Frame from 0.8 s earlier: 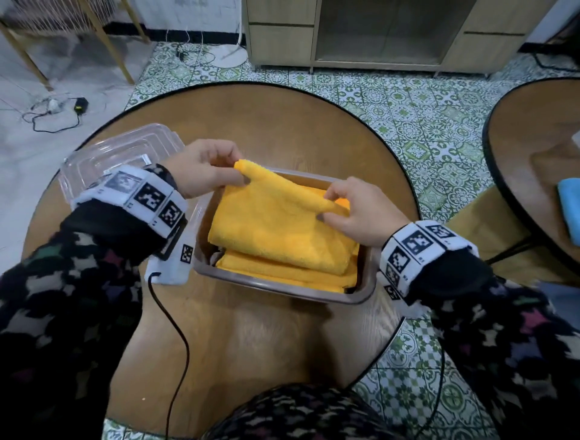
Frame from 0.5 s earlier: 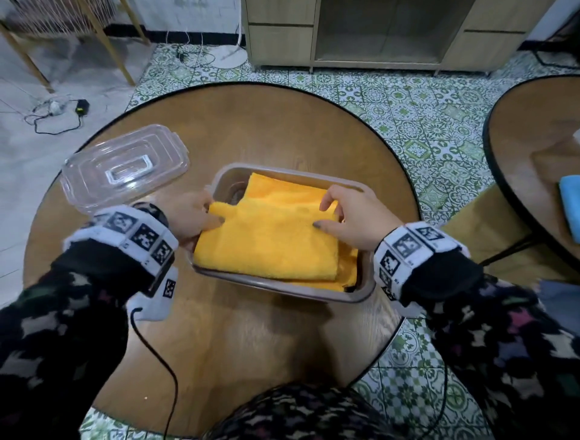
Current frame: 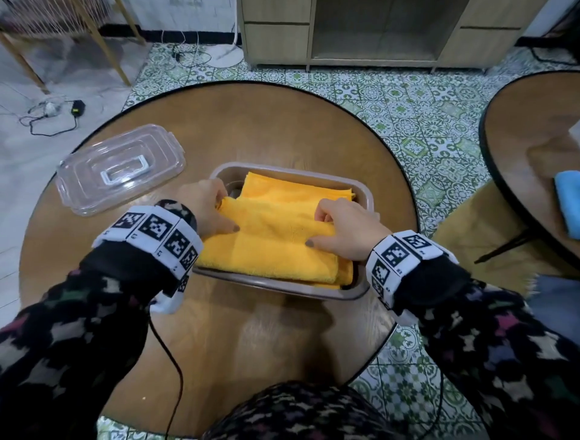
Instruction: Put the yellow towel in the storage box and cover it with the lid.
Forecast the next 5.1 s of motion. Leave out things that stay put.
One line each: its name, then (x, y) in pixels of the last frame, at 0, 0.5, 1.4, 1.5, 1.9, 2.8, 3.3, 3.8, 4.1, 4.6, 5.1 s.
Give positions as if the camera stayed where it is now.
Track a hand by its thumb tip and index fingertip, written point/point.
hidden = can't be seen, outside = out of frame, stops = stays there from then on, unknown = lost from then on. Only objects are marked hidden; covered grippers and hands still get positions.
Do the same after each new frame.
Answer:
yellow towel: (270, 239) (279, 197) (294, 239) (294, 240) (293, 240) (291, 220) stops
clear plastic lid with handle: (121, 169) (121, 169) (121, 169) (121, 169) (121, 169) (121, 169) (120, 176) (140, 220) (139, 221) (166, 220) (175, 210)
left hand: (239, 226)/(222, 199) (254, 187)/(239, 156) (283, 256)/(289, 212) (284, 256)/(289, 211) (283, 251)/(291, 210) (154, 212)/(148, 193) (145, 210)/(137, 196) (169, 231)/(176, 223) (162, 235)/(151, 223) (130, 264)/(101, 257) (146, 246)/(138, 254)
right hand: (304, 239)/(316, 222) (317, 204)/(331, 191) (296, 278)/(299, 219) (303, 284)/(299, 218) (304, 284)/(300, 218) (219, 253)/(225, 241) (219, 252)/(224, 229) (219, 251)/(225, 231) stops

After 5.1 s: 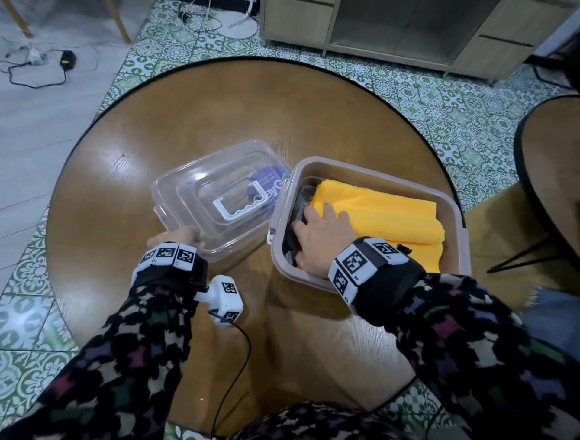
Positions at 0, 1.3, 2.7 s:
clear plastic lid with handle: (227, 197) (362, 229) (362, 217)
left hand: (203, 236)/(186, 242) (304, 215)/(294, 222) (299, 202)/(278, 171)
right hand: (292, 248)/(296, 225) (446, 229)/(465, 218) (455, 211)/(453, 214)

